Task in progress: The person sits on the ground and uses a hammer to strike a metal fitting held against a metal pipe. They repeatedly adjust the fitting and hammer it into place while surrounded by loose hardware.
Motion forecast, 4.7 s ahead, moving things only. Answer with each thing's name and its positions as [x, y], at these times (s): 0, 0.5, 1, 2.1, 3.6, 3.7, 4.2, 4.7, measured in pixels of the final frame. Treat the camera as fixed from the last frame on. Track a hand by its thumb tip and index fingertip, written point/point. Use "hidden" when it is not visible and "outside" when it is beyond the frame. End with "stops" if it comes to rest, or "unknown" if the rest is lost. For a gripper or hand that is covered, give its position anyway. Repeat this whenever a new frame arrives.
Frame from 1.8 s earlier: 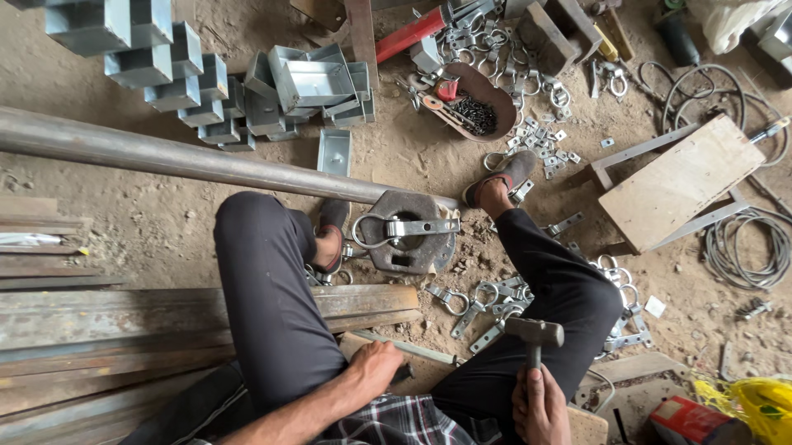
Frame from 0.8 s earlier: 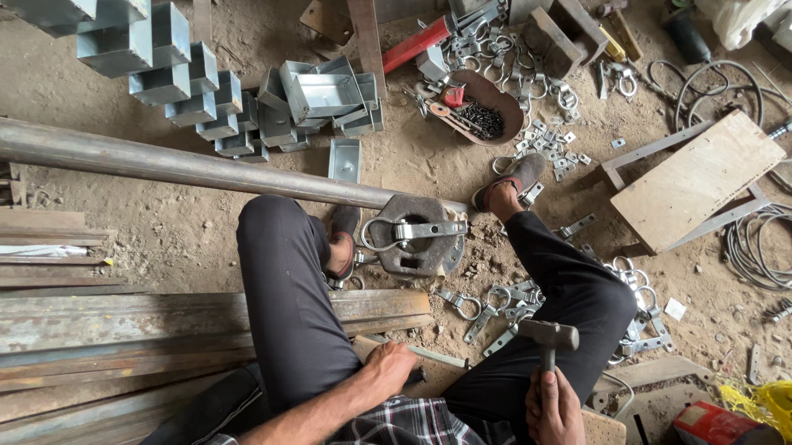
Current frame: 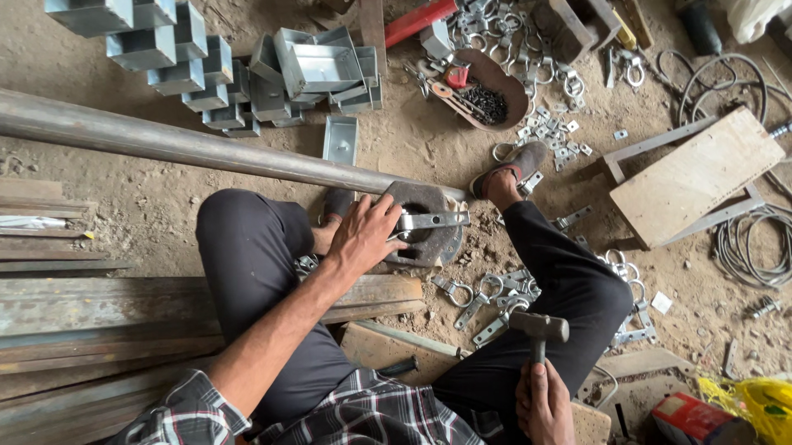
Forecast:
small sledge hammer: [538, 345] [534, 343] [535, 343] [535, 341] [512, 224] [486, 229] [534, 304] [567, 332]
left hand: [402, 246]/[393, 208] [380, 226]/[381, 222] [374, 216]/[373, 222] [384, 212]/[374, 190] [370, 207]/[367, 194] [369, 207]/[368, 193] [369, 208]/[365, 201] [396, 274]/[384, 271]
right hand: [538, 360]/[520, 372] [537, 358]/[518, 371] [537, 358]/[518, 369] [537, 359]/[519, 372] [498, 244]/[495, 253] [470, 246]/[472, 246] [529, 322]/[517, 332] [562, 344]/[541, 353]

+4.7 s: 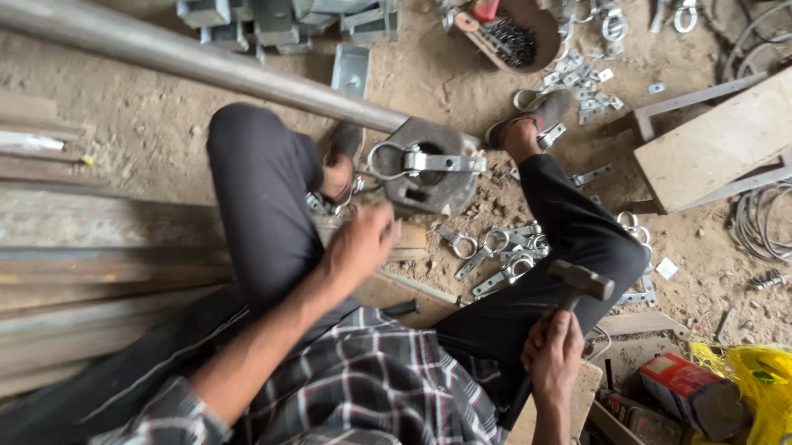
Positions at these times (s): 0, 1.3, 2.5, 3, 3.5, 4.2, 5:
small sledge hammer: [573, 299] [581, 301] [588, 302] [590, 304] [591, 305] [591, 303] [571, 299]
steel bolt-shaped punch: [398, 309] [450, 171] [461, 187] [463, 174] [437, 145] [466, 169] [467, 177]
left hand: [397, 229]/[385, 226] [453, 183]/[449, 168] [460, 183]/[469, 171] [464, 170]/[473, 166] [438, 147]/[440, 140] [470, 174]/[468, 165] [462, 175]/[471, 156]
right hand: [566, 311]/[543, 318] [576, 314]/[551, 324] [583, 315]/[556, 321] [584, 317]/[556, 324] [586, 318]/[559, 325] [588, 318]/[559, 324] [564, 311]/[544, 328]

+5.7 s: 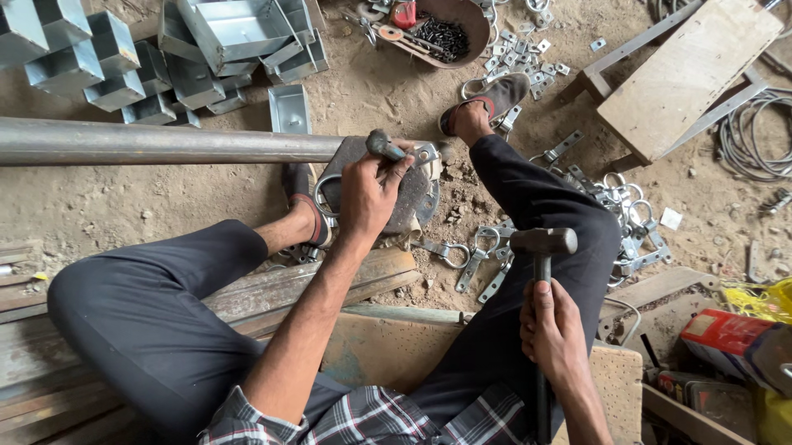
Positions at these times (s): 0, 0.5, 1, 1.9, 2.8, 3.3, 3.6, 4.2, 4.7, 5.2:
small sledge hammer: [542, 266] [543, 261] [545, 244] [566, 290] [581, 270] [577, 271] [574, 273] [562, 273] stops
metal strap fitting with ring: [376, 173] [378, 173] [371, 176] [362, 170] [378, 178] [376, 184] [377, 181] [354, 186] [358, 201] [359, 197]
steel bolt-shaped punch: [387, 148] [415, 165] [421, 167] [316, 133] [354, 196] [306, 202] [299, 207] [314, 230] [317, 235] [318, 228]
left hand: [409, 157]/[406, 150] [418, 169]/[420, 154] [418, 175]/[420, 156] [335, 152]/[352, 155] [347, 208]/[336, 195] [334, 207]/[327, 215] [337, 212]/[319, 216] [300, 225]/[301, 218] [295, 227]/[296, 218] [289, 215]/[290, 218]
right hand: [542, 280]/[525, 301] [542, 280]/[525, 298] [530, 270]/[525, 272] [567, 304]/[545, 316] [584, 284]/[562, 297] [583, 284]/[561, 294] [579, 286]/[557, 296] [567, 287]/[544, 301] stops

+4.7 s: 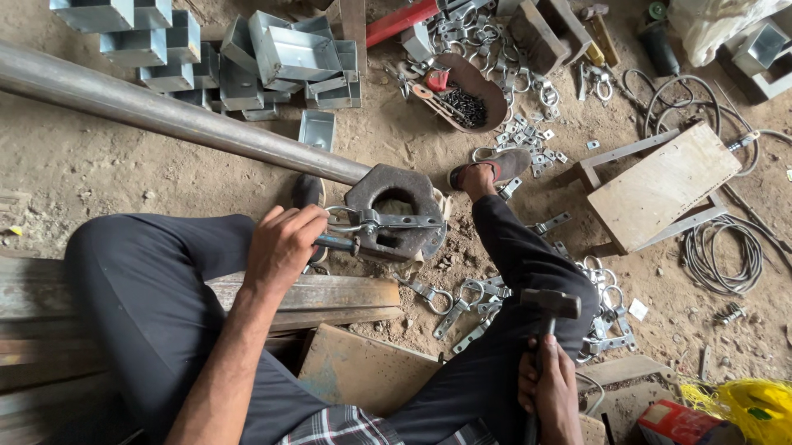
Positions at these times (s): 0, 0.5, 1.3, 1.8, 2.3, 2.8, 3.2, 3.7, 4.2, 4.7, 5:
metal strap fitting with ring: [381, 221] [379, 218] [389, 213] [400, 205] stops
steel bolt-shaped punch: [337, 244] [335, 239] [370, 224] [380, 212] [383, 167] [407, 179] [413, 185] [430, 188] [443, 185] [430, 179] [424, 179]
left hand: [318, 232]/[323, 223] [313, 221]/[313, 224] [372, 231]/[371, 214] [384, 220]/[384, 202] [390, 186]/[400, 189] [427, 193]/[427, 185] [432, 198]/[433, 191] [443, 199]/[446, 193] [451, 201]/[450, 191] [440, 194]/[441, 190] [437, 192]/[438, 191]

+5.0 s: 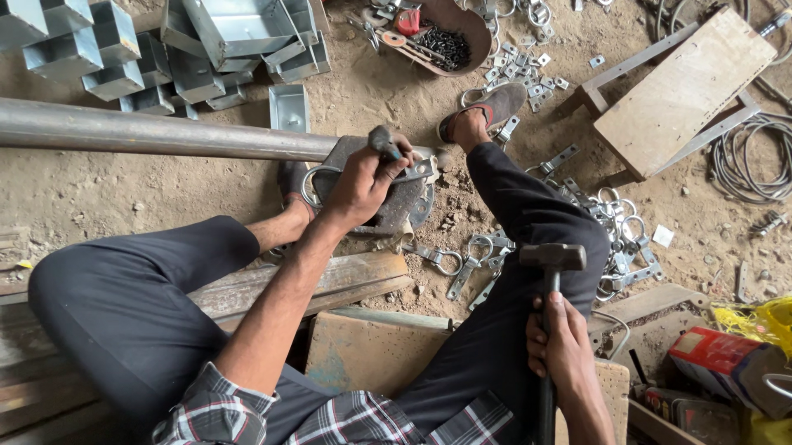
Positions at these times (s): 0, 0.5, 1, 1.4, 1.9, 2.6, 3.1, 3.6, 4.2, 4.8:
small sledge hammer: [551, 279] [553, 276] [550, 277] [549, 279] [547, 280] [681, 197] [560, 280] [564, 300] [570, 296] [562, 295]
metal strap fitting with ring: [371, 177] [370, 176] [369, 177] [370, 178] [371, 180] [368, 182] [369, 180] [389, 186] stops
steel bolt-shaped punch: [387, 146] [393, 150] [402, 149] [408, 151] [412, 152] [413, 157] [374, 147] [393, 262] [419, 272] [360, 184]
left hand: [404, 158]/[407, 157] [410, 167]/[411, 161] [418, 167]/[422, 157] [420, 168]/[422, 159] [420, 170]/[420, 161] [417, 173]/[421, 165] [392, 151]/[401, 157] [401, 269]/[398, 248] [420, 281]/[420, 262] [384, 191]/[389, 186]
right hand: [556, 292]/[531, 308] [556, 290]/[533, 305] [553, 290]/[530, 305] [553, 290]/[531, 307] [550, 293]/[530, 308] [567, 238]/[541, 234] [562, 313]/[559, 300] [567, 320]/[546, 333] [573, 309]/[551, 326] [561, 307]/[543, 327]

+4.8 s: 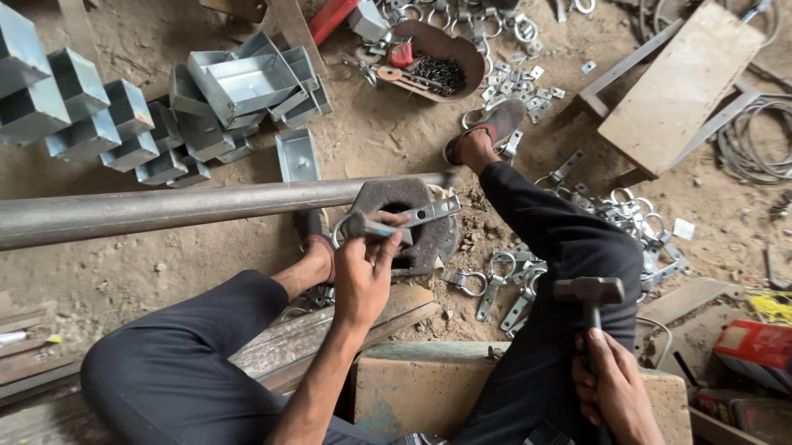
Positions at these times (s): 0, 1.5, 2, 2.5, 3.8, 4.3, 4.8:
small sledge hammer: [592, 313] [593, 308] [533, 295] [492, 250] [597, 325] stops
metal strap fitting with ring: [401, 220] [397, 222] [388, 234] [386, 236] [397, 226] stops
steel bolt-shaped punch: [372, 229] [417, 202] [433, 212] [435, 217] [404, 203] [414, 199] [424, 188]
left hand: [399, 233]/[401, 226] [438, 210]/[436, 203] [445, 219]/[444, 202] [445, 222]/[441, 192] [427, 207]/[429, 202] [435, 204]/[435, 200] [436, 201]/[430, 190]
right hand: [593, 327]/[576, 349] [594, 321]/[577, 347] [535, 315]/[533, 321] [505, 282]/[495, 280] [611, 346]/[587, 358] [616, 349]/[590, 363] [608, 338]/[580, 357]

